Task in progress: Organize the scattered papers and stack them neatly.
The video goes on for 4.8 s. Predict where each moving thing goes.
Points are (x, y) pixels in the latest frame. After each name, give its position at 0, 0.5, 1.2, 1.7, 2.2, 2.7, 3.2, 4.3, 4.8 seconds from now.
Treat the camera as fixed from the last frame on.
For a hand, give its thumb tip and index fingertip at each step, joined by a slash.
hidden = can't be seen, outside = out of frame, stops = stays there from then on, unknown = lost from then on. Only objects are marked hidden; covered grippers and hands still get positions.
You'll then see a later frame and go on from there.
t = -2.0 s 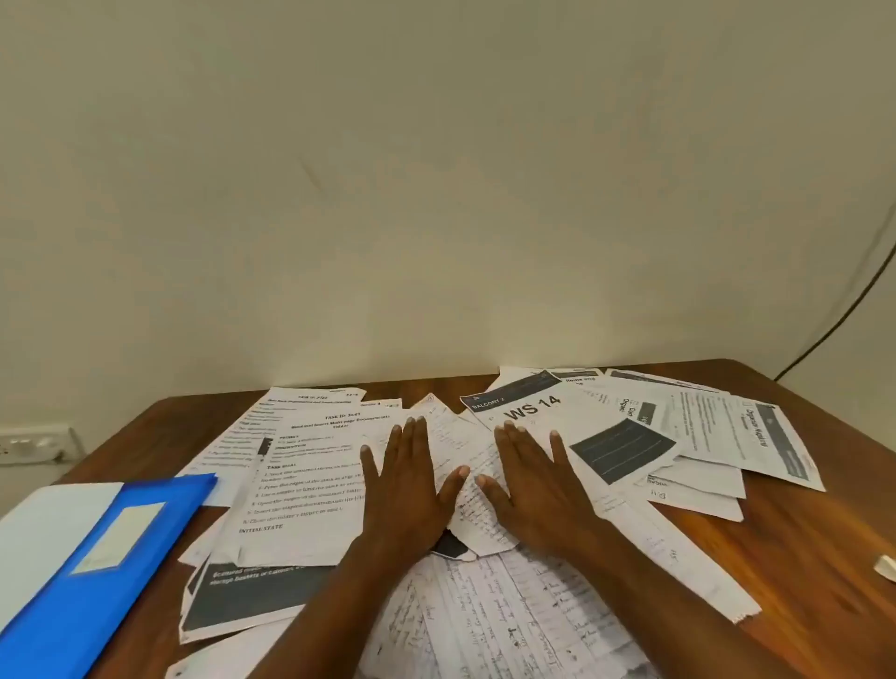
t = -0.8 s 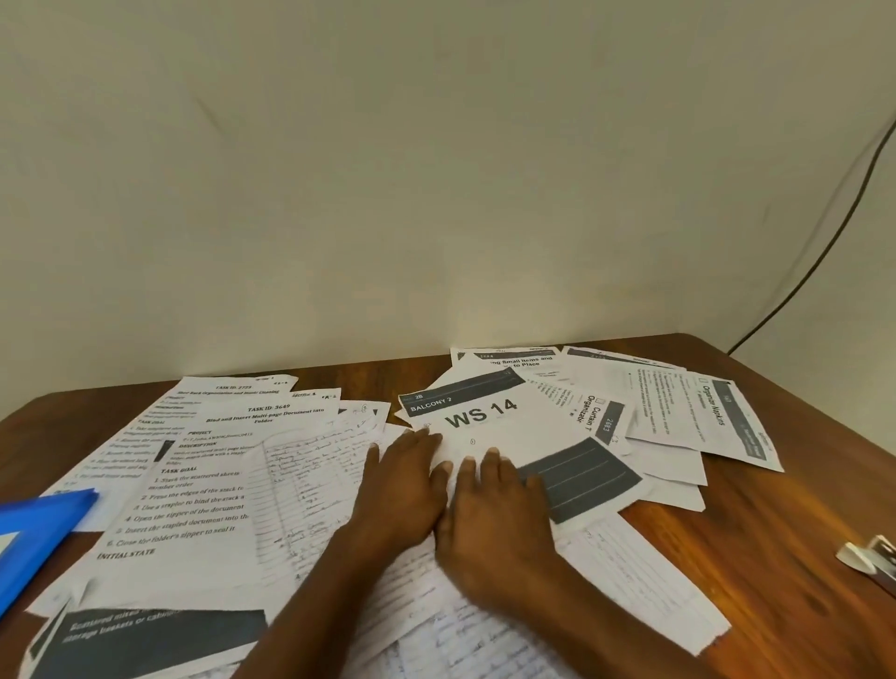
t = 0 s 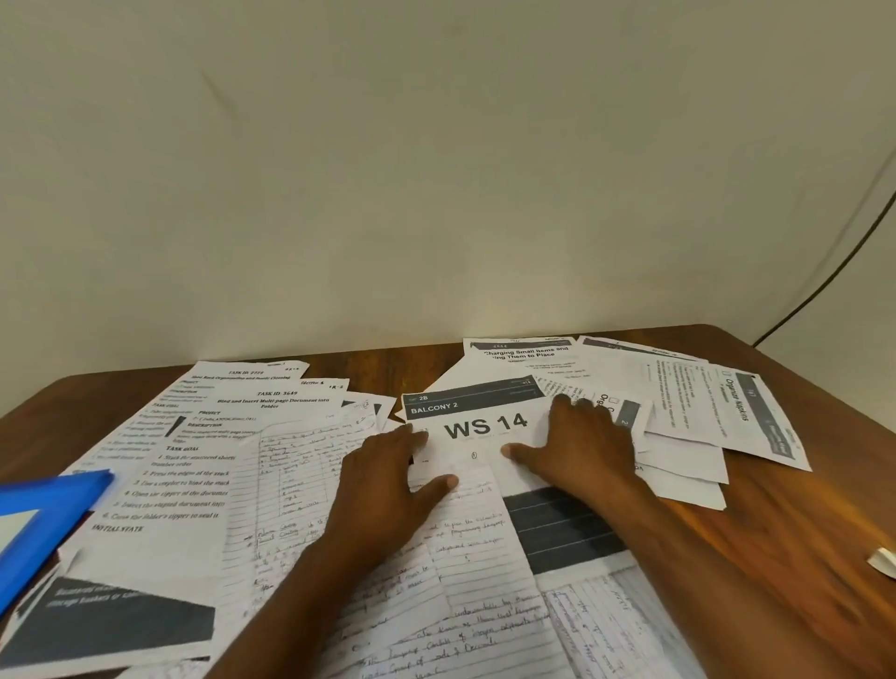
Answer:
WS 14 cover sheet: (507, 476) (518, 443) (603, 317) (481, 510) (469, 514) (472, 516) (473, 514) (463, 524) (465, 527)
Curtain Tie-back printed sheet: (567, 392) (567, 392) (567, 392) (567, 392) (557, 409) (567, 443) (583, 410) (699, 491) (687, 530)
left hand: (459, 469)/(425, 425) (461, 471)/(410, 408) (460, 467)/(415, 410) (368, 400)/(402, 421) (389, 429)/(387, 419) (391, 428)/(391, 421) (390, 429)/(390, 423) (396, 430)/(393, 424) (399, 434)/(396, 427)
right hand: (497, 444)/(549, 411) (562, 382)/(561, 391) (686, 282)/(680, 287) (522, 444)/(528, 435) (528, 442)/(546, 417) (568, 457)/(612, 421) (631, 389)/(641, 391) (695, 321)/(683, 305) (658, 427)/(652, 376)

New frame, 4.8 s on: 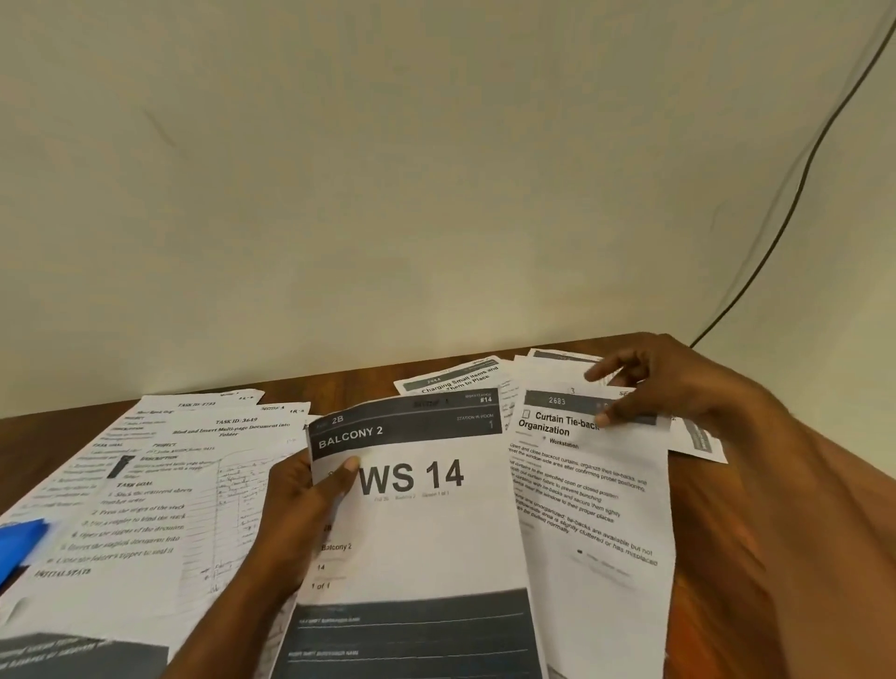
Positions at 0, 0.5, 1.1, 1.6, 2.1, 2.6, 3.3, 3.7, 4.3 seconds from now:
WS 14 cover sheet: (417, 543) (417, 540) (420, 544) (418, 539) (434, 502) (418, 366) (378, 496) (347, 520) (346, 520)
Curtain Tie-back printed sheet: (591, 525) (564, 492) (559, 501) (553, 470) (431, 326) (491, 132) (437, 344) hidden hidden
Charging Small Items printed sheet: (462, 381) (462, 381) (462, 381) (462, 381) (462, 381) (462, 381) (462, 381) (489, 415) (478, 443)
left hand: (354, 457)/(351, 450) (358, 463)/(351, 455) (360, 460)/(354, 452) (361, 465)/(351, 454) (356, 426)/(353, 421) (279, 319)/(278, 310) (328, 438)/(325, 430) (307, 460)/(293, 460) (306, 468)/(289, 462)
right hand: (592, 433)/(588, 385) (584, 391)/(580, 342) (570, 417)/(567, 405) (568, 377)/(558, 360) (499, 322)/(487, 308) (522, 222)/(532, 165) (422, 420)/(419, 393) (439, 468)/(479, 454) (485, 468)/(511, 439)

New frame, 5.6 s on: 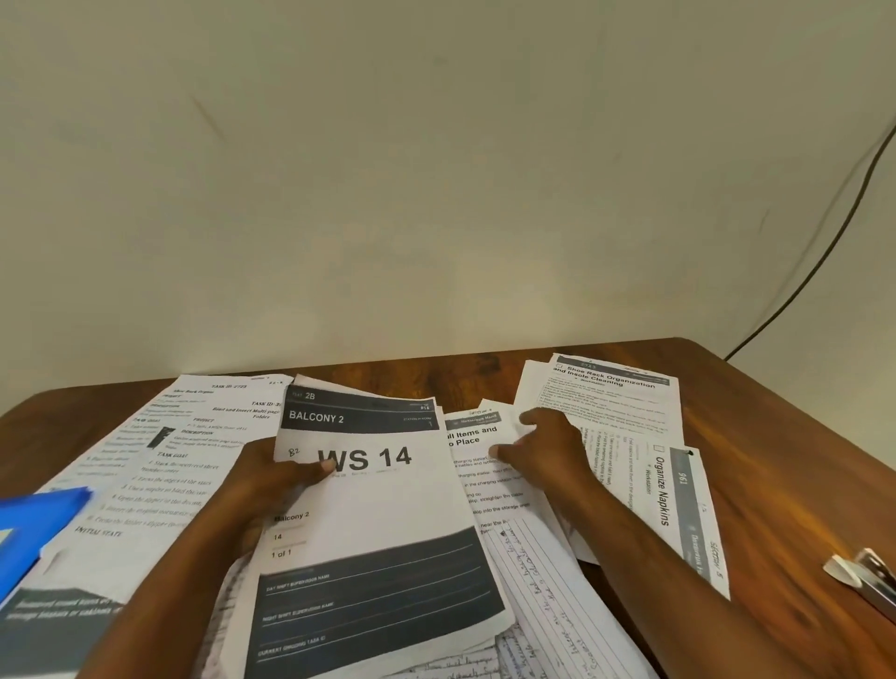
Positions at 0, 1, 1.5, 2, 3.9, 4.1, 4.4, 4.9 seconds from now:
WS 14 cover sheet: (372, 524) (376, 520) (381, 512) (394, 502) (405, 506) (404, 509) stops
Charging Small Items printed sheet: (490, 476) (499, 458) (549, 362) (510, 421) hidden hidden hidden hidden
Organize Napkins printed sheet: (641, 493) (641, 493) (641, 493) (641, 493) hidden (594, 467) (567, 430) (547, 452)
left hand: (340, 461)/(324, 448) (340, 466)/(333, 443) (342, 457)/(335, 430) (352, 443)/(344, 413) (358, 446)/(351, 431) (360, 448)/(352, 432) stops
right hand: (487, 447)/(517, 420) (511, 420)/(506, 414) (612, 339)/(610, 347) (510, 360)/(504, 350) unknown

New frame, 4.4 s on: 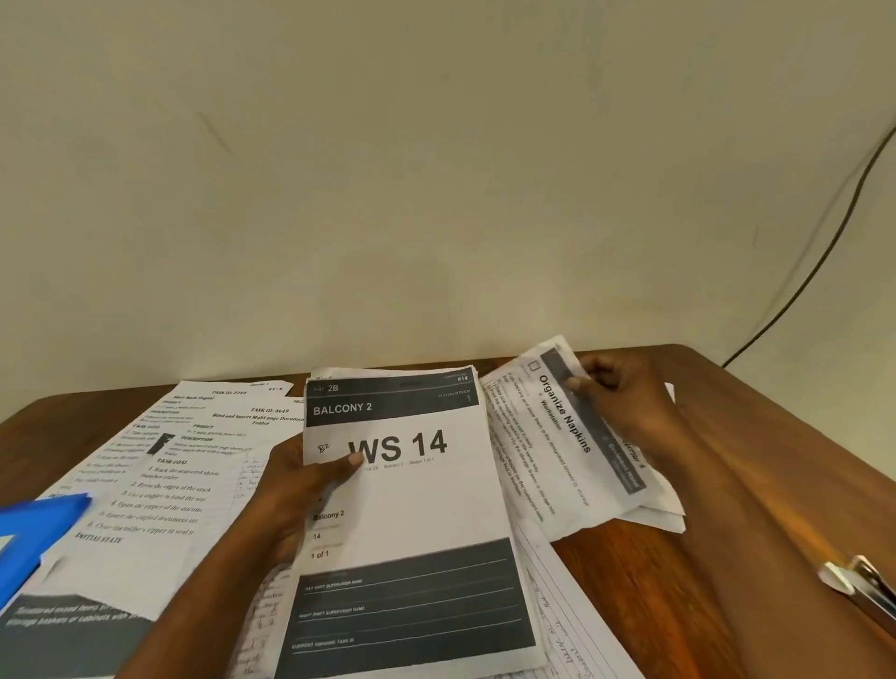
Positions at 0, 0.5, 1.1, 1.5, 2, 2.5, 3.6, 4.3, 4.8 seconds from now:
WS 14 cover sheet: (406, 518) (406, 524) (407, 520) (407, 519) (404, 518) (404, 520) (410, 519) (420, 504) (435, 466)
Organize Napkins printed sheet: (560, 441) (543, 462) (522, 412) (522, 433) (549, 475) (567, 490) stops
Shoe Rack Organization printed sheet: (664, 490) (664, 490) (664, 490) (664, 490) (664, 490) (593, 446) (637, 324) (536, 435) (514, 343)
left hand: (364, 455)/(355, 441) (367, 458)/(359, 442) (365, 460)/(357, 445) (363, 460)/(356, 446) (365, 459)/(355, 444) (365, 457)/(357, 443) (369, 457)/(361, 440) (370, 448)/(363, 422) (370, 413)/(352, 387)
right hand: (571, 376)/(563, 374) (608, 490)/(603, 457) (571, 399)/(571, 378) (574, 429)/(573, 405) (555, 446)/(584, 442) (582, 430)/(610, 415) (707, 334)/(701, 332) (532, 408)/(514, 392) (527, 331)/(501, 346)

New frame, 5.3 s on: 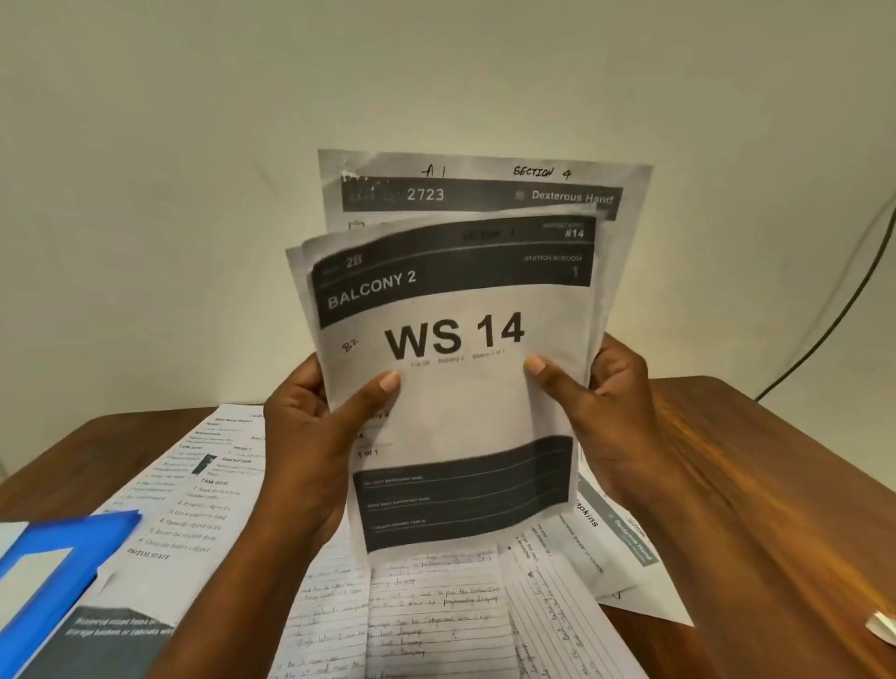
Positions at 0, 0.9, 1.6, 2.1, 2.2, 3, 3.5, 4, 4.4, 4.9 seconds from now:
WS 14 cover sheet: (459, 385) (430, 431) (420, 538) (424, 537) (425, 537) (423, 536) (436, 524) (443, 513) (445, 511) (452, 519)
Organize Napkins printed sheet: (605, 535) (605, 535) (596, 539) (573, 475) (573, 482) (559, 452) (588, 419) (641, 357) (598, 421) (586, 465)
left hand: (390, 384)/(370, 354) (376, 397)/(365, 386) (392, 485)/(382, 475) (396, 483)/(384, 471) (396, 483)/(384, 470) (394, 480)/(387, 469) (404, 459)/(395, 448) (419, 448)/(397, 434) (407, 447)/(393, 429) (418, 456)/(407, 438)
right hand: (538, 356)/(546, 330) (543, 352)/(532, 359) (577, 539)/(600, 487) (584, 452)/(601, 430) (602, 516)/(604, 477) (591, 426)/(599, 410) (634, 385)/(646, 374) (723, 329)/(736, 317) (638, 357)/(642, 343) (549, 391)/(541, 383)

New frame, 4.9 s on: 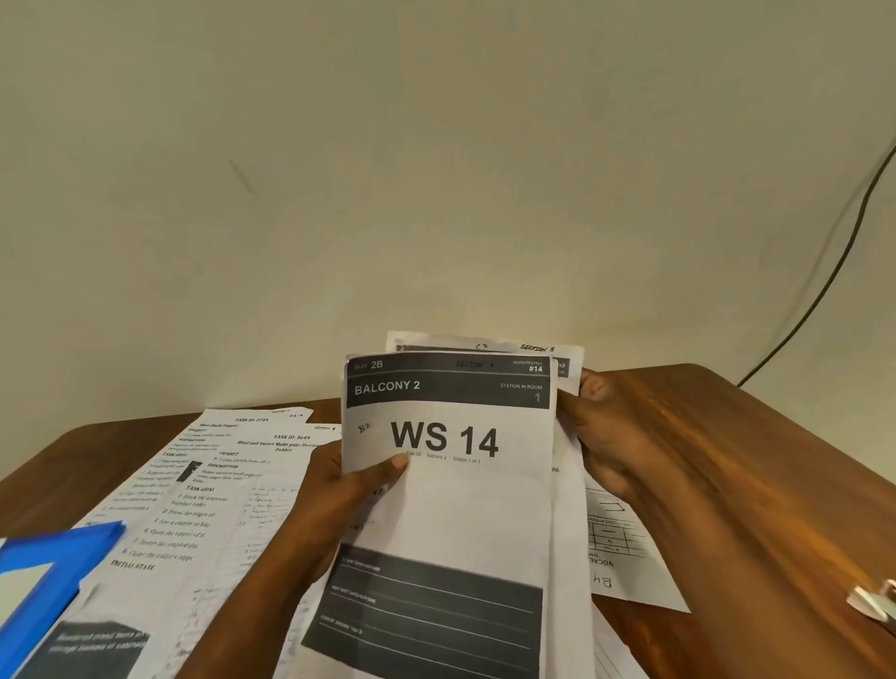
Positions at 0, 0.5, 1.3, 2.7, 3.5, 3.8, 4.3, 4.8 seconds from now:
WS 14 cover sheet: (440, 515) (441, 511) (441, 435) (420, 490) (422, 499) (425, 504) (439, 479) (437, 441)
Organize Napkins printed sheet: (567, 455) (561, 475) (477, 284) hidden hidden hidden hidden hidden
furniture assembly diagram sheet: (623, 539) (623, 539) (623, 539) (569, 498) (570, 467) (567, 466) (574, 342) (528, 366)
left hand: (403, 454)/(393, 436) (404, 445)/(389, 434) (385, 407)/(360, 393) (383, 461)/(368, 444) (388, 469)/(372, 451) (390, 475)/(375, 456) (413, 458)/(383, 429) (394, 434)/(374, 411)
right hand: (532, 383)/(525, 376) (553, 353)/(511, 367) (499, 373)/(507, 363) (513, 494)/(530, 469) (586, 433)/(590, 438) (583, 429)/(584, 427) (618, 348)/(624, 340) (539, 355)/(499, 371)

